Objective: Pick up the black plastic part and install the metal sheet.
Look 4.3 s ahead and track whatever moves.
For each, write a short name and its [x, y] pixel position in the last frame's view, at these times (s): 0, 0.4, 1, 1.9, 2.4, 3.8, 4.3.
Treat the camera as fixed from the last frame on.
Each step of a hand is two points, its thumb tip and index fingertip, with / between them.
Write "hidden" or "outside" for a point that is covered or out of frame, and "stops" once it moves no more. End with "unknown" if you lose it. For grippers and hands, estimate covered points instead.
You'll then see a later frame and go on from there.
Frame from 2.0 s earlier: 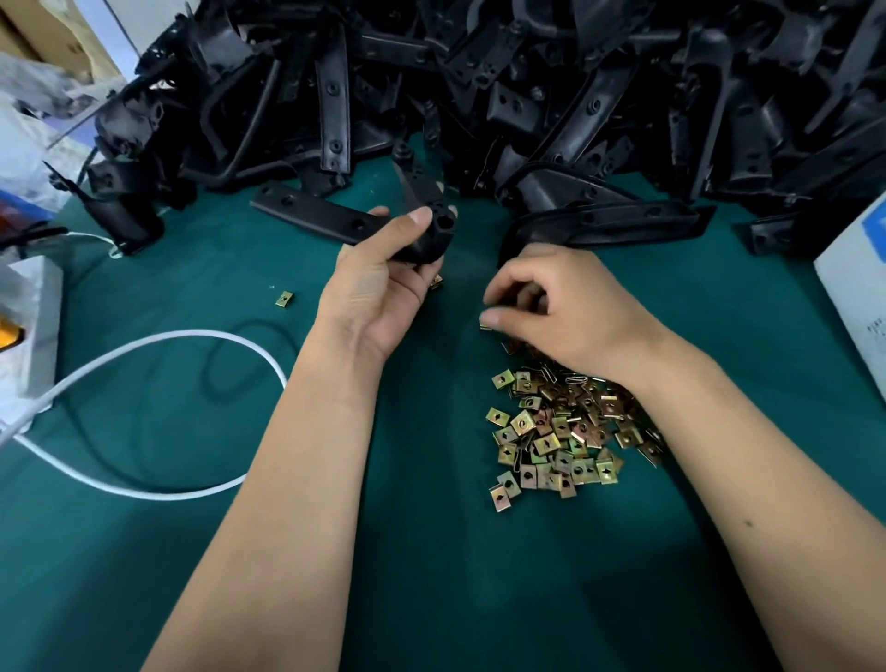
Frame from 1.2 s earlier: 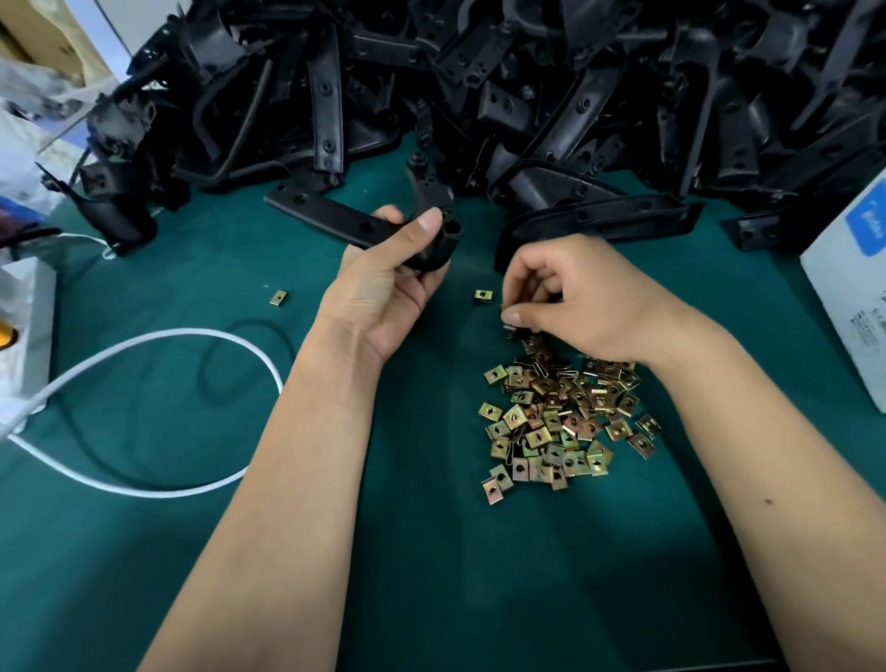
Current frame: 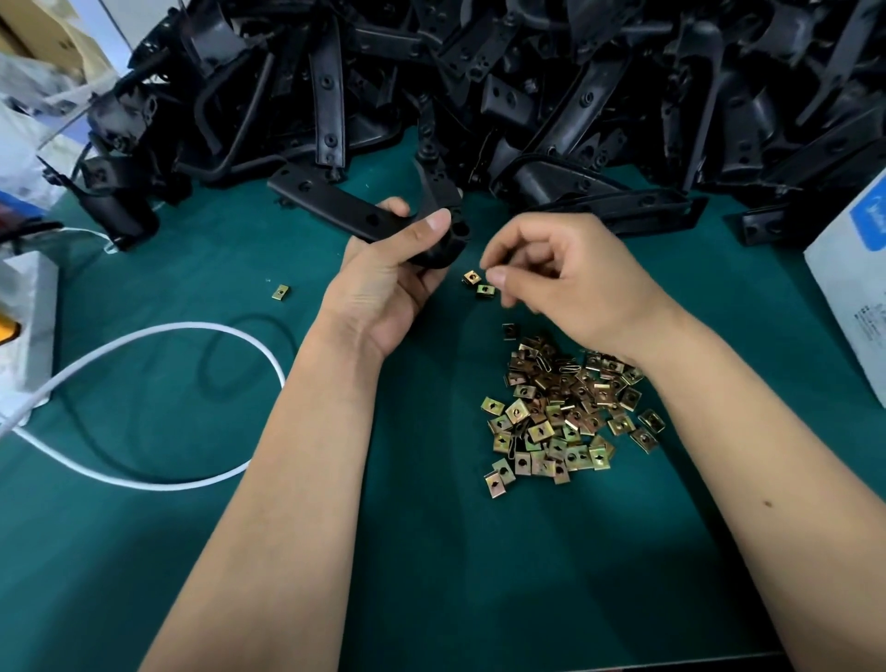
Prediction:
black plastic bracket: [368, 222] [372, 221] [390, 223] stops
brass metal clip: hidden hidden [504, 232] [494, 240] [491, 243] [478, 258] [466, 278]
left hand: [445, 216]/[403, 209] [449, 222]/[410, 211] [459, 241]/[432, 217] [463, 242]/[437, 217] [467, 249]/[442, 220] [474, 269]/[436, 229] [466, 240]/[431, 251]
right hand: [488, 277]/[487, 278] [499, 244]/[489, 250] [504, 247]/[486, 234] [505, 251]/[500, 240] [503, 253]/[498, 243] [504, 251]/[508, 252] [514, 239]/[492, 225]

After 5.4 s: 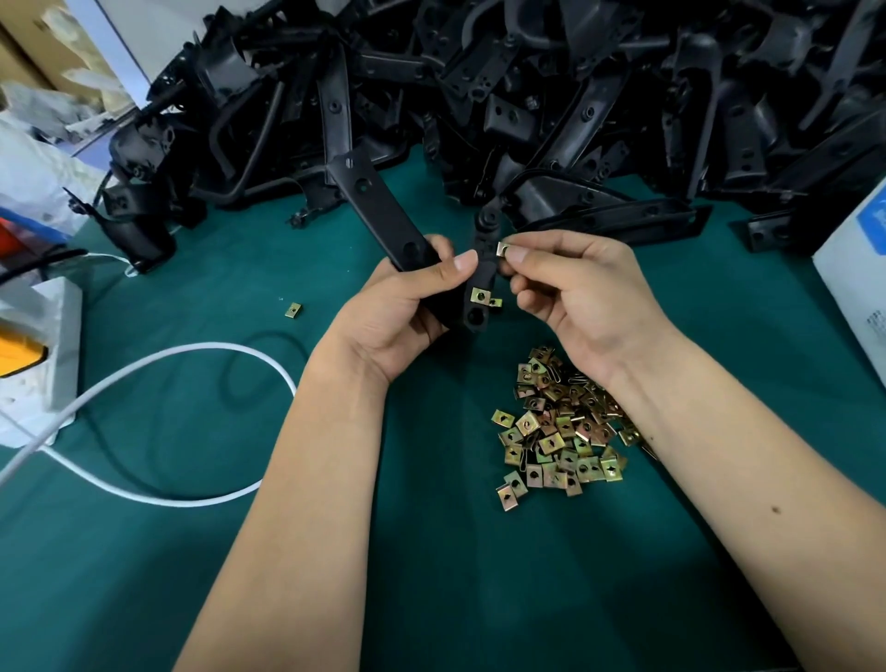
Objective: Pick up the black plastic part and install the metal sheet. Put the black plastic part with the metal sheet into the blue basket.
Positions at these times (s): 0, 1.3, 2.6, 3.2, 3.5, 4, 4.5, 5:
black plastic bracket: [407, 245] [420, 247] outside hidden hidden hidden hidden hidden
black plastic bracket: hidden hidden hidden hidden hidden hidden [534, 214] [399, 190]
curved black plastic bracket: hidden hidden hidden hidden hidden hidden [518, 281] [533, 306]
brass metal clip: [480, 295] [504, 302] hidden hidden hidden hidden hidden hidden
left hand: [476, 261]/[443, 270] [504, 269]/[465, 272] outside outside [695, 210]/[709, 204] [389, 264]/[393, 259] [412, 263]/[414, 261] [406, 232]/[399, 230]
right hand: [508, 262]/[503, 251] [505, 260]/[514, 247] outside outside [723, 209]/[684, 219] [514, 247]/[542, 177] [517, 222]/[514, 210] [474, 184]/[470, 163]

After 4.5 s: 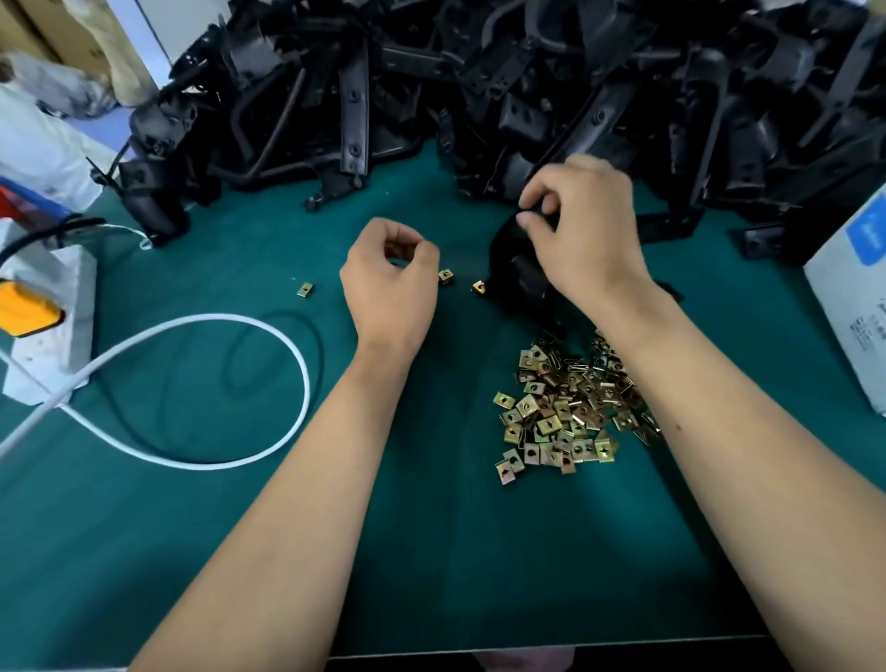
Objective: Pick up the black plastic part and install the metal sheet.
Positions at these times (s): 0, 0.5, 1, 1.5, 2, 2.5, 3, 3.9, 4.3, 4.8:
black plastic bracket: [543, 211] [417, 178] [278, 223] [364, 243] [371, 246] [373, 244] [383, 243] [406, 241] [413, 238] [406, 231]
curved black plastic bracket: [523, 274] [539, 295] [653, 241] [627, 233] stops
brass metal clip: hidden hidden hidden hidden hidden [470, 321] [480, 250] [473, 255] [470, 258] [466, 261]
left hand: [424, 250]/[426, 247] [421, 220]/[414, 217] [343, 227]/[363, 238] [421, 223]/[426, 208] [442, 229]/[435, 206] [447, 232]/[460, 232] [449, 236]/[468, 245] [455, 223]/[486, 262] [465, 228]/[471, 243] [454, 230]/[466, 229]
right hand: [526, 217]/[524, 205] [490, 175]/[488, 155] [573, 268]/[540, 249] [512, 374]/[511, 353] [487, 349]/[478, 323] [477, 335]/[484, 323] [487, 260]/[479, 253] [479, 251]/[480, 271] [474, 259]/[479, 280] [482, 330]/[509, 324]

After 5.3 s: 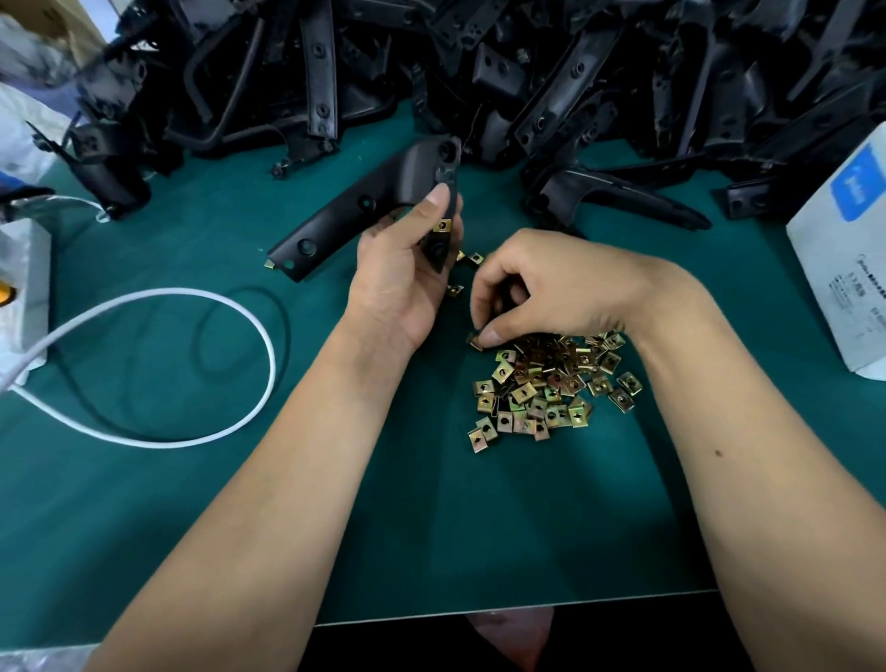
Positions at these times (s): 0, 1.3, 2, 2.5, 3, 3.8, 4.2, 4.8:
black plastic bracket: [377, 195] [394, 198] [404, 199] [416, 203] [435, 190] [468, 167] outside outside
brass metal clip: [443, 224] [459, 238] [459, 238] [471, 245] hidden hidden hidden hidden
brass metal clip: [475, 341] [490, 191] [487, 193] [486, 194] hidden hidden hidden hidden
left hand: [449, 201]/[446, 193] [460, 203]/[462, 202] [461, 199]/[464, 200] [480, 209]/[487, 210] [473, 218]/[482, 217] [427, 188]/[405, 217] outside outside
right hand: [478, 341]/[482, 331] [495, 202]/[499, 193] [494, 205]/[497, 197] [494, 207]/[512, 182] [478, 191]/[484, 173] [523, 159]/[536, 189] outside outside

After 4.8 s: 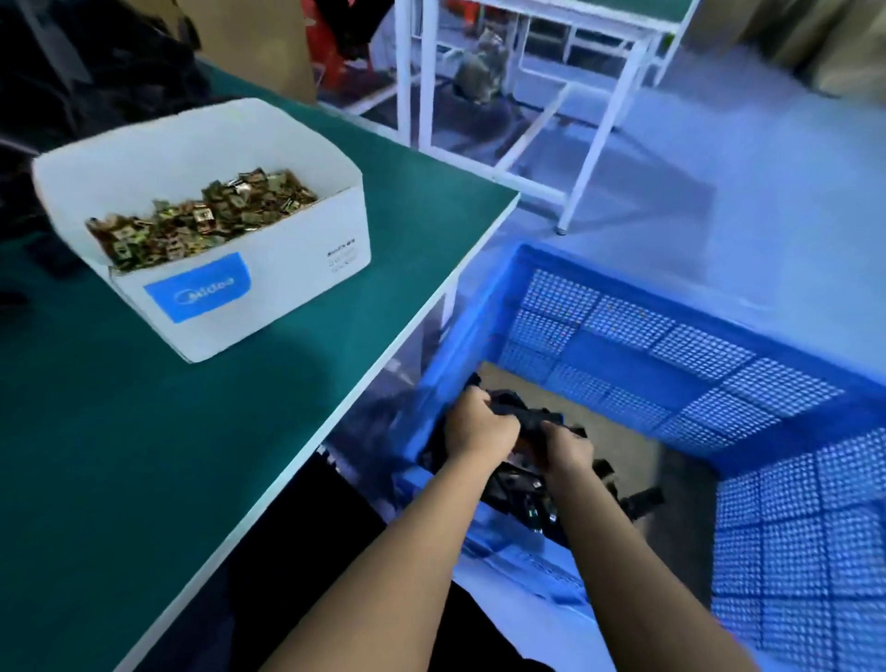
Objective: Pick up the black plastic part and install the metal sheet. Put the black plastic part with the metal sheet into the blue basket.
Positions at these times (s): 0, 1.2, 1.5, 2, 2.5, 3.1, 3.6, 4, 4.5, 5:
left hand: [507, 421]/[500, 413] outside outside outside outside outside outside outside outside outside
right hand: [532, 427]/[536, 435] outside outside outside unknown

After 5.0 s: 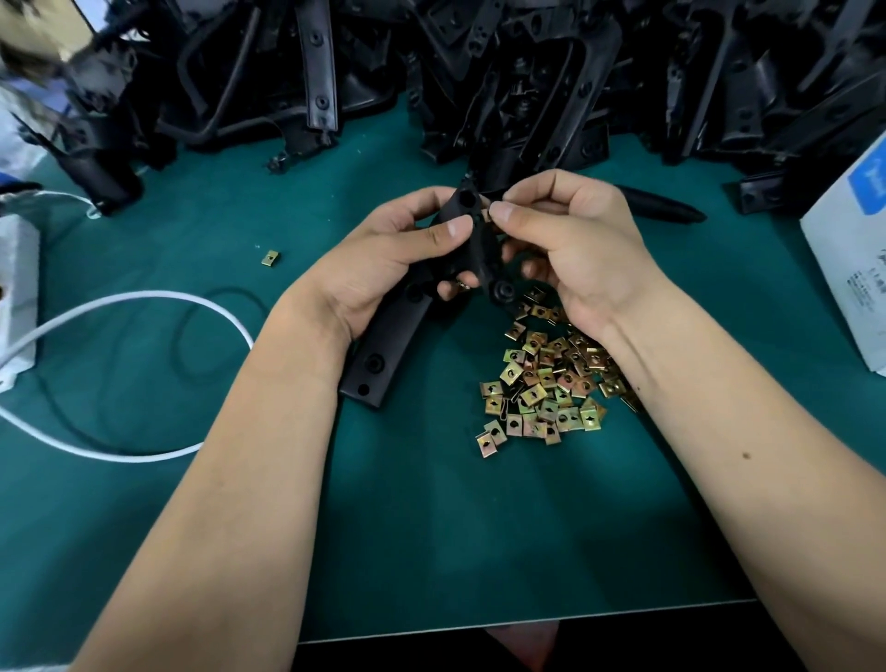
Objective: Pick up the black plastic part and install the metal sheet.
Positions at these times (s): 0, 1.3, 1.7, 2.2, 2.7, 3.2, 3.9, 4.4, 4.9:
black plastic bracket: [417, 284] [409, 270] [400, 271] [405, 281] [407, 280] [418, 283] [415, 259] outside outside
brass metal clip: [486, 213] [453, 192] [423, 178] [438, 187] [436, 184] [446, 187] [698, 104] outside hidden
brass metal clip: hidden [523, 312] [496, 219] [485, 216] [485, 214] [487, 216] [462, 202] hidden hidden
left hand: [470, 228]/[482, 216] [446, 200]/[449, 180] [456, 224]/[442, 187] [468, 242]/[450, 212] [467, 238]/[448, 209] [479, 244]/[459, 210] [431, 178]/[431, 188] outside outside
right hand: [494, 216]/[509, 208] [522, 320]/[531, 309] [502, 221]/[500, 212] [489, 219]/[490, 209] [492, 216]/[492, 212] [497, 210]/[494, 220] [455, 222]/[465, 202] outside outside

